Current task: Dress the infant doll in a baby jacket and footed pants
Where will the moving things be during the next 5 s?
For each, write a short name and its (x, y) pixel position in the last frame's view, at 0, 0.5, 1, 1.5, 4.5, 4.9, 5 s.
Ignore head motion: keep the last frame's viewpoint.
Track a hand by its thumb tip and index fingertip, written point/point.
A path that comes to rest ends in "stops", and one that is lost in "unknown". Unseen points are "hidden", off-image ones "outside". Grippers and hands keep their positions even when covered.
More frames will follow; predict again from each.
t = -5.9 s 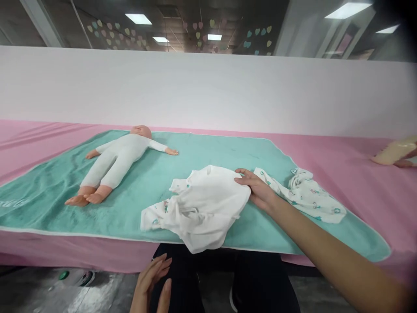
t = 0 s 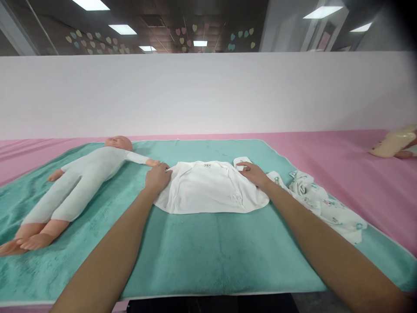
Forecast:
infant doll with white cloth body: (90, 170) (90, 170) (90, 170) (90, 170) (224, 178) (228, 174) (224, 175)
white printed baby jacket: (208, 187) (203, 182) (205, 182) (207, 183) (192, 186) (194, 186) (191, 186)
left hand: (170, 170)/(169, 170) (168, 168)/(166, 163) (184, 177)/(183, 173) (197, 180)/(197, 175) (194, 176)/(196, 177) (167, 170)/(167, 171) (167, 167)/(169, 169)
right hand: (239, 171)/(237, 166) (235, 171)/(236, 168) (243, 164)/(248, 158) (249, 160)/(244, 156) (237, 165)/(228, 169) (240, 163)/(235, 167) (236, 165)/(231, 169)

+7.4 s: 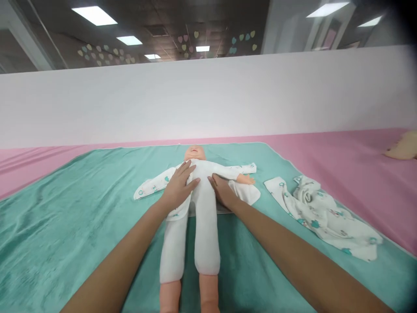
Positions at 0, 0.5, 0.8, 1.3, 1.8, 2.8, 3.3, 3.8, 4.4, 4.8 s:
infant doll with white cloth body: (197, 190) (193, 191) (190, 187) (187, 183) (187, 199) stops
white printed baby jacket: (186, 187) (218, 192) (216, 192) (220, 182) (200, 177) (189, 184) stops
white printed baby pants: (323, 213) (323, 213) (323, 213) (323, 213) (323, 213) (317, 209) (276, 292) outside outside outside
left hand: (198, 180)/(197, 167) (228, 167)/(231, 165) (218, 165)/(223, 165) (220, 168)/(220, 168) (203, 163)/(204, 166) outside/(183, 261) outside/(182, 298) unknown
right hand: (209, 177)/(212, 185) (219, 180)/(215, 175) (231, 174)/(236, 173) (247, 154)/(246, 159) (205, 199)/(190, 186) (348, 228)/(345, 231) unknown

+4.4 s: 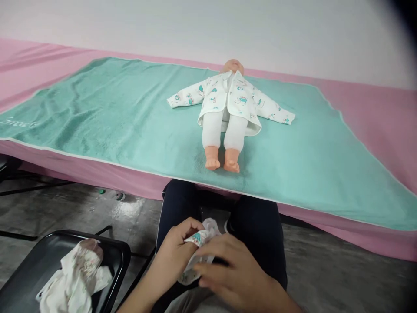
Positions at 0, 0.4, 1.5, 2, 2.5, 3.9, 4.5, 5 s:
white printed baby pants: (202, 245) (195, 227) (218, 236) (239, 249) (211, 252) (202, 251) (229, 176) (220, 181)
left hand: (199, 239)/(205, 238) (182, 211)/(190, 198) (182, 204)/(188, 207) (206, 269)/(200, 264) (214, 248)/(215, 237) (198, 243)/(194, 240) (249, 162)/(247, 143) (241, 161)/(250, 143)
right hand: (207, 276)/(197, 266) (199, 258)/(199, 249) (246, 211)/(240, 225) unknown

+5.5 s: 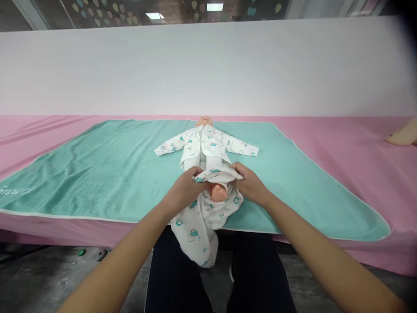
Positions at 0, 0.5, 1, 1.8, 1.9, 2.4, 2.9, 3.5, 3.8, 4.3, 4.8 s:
white printed baby pants: (203, 211) (195, 204) (192, 196) (200, 193) (199, 192) (193, 191) (196, 193) (198, 187) (192, 187) (194, 182) (199, 181)
left hand: (212, 185)/(210, 180) (186, 170)/(184, 174) (193, 160)/(193, 163) (197, 183)/(198, 178) (191, 175)/(192, 173) (177, 166)/(179, 165) (189, 180)/(192, 181) (187, 173)/(192, 171) (182, 167)/(188, 167) (182, 166)/(188, 163) (192, 175)/(191, 174)
right hand: (227, 179)/(225, 176) (230, 173)/(230, 170) (202, 174)/(203, 171) (202, 156)/(194, 162) (200, 163)/(192, 168) (199, 180)/(193, 177) (196, 174)/(190, 172) (195, 175)/(187, 179) (190, 194)/(185, 187) (189, 183)/(182, 180) (197, 170)/(190, 167)

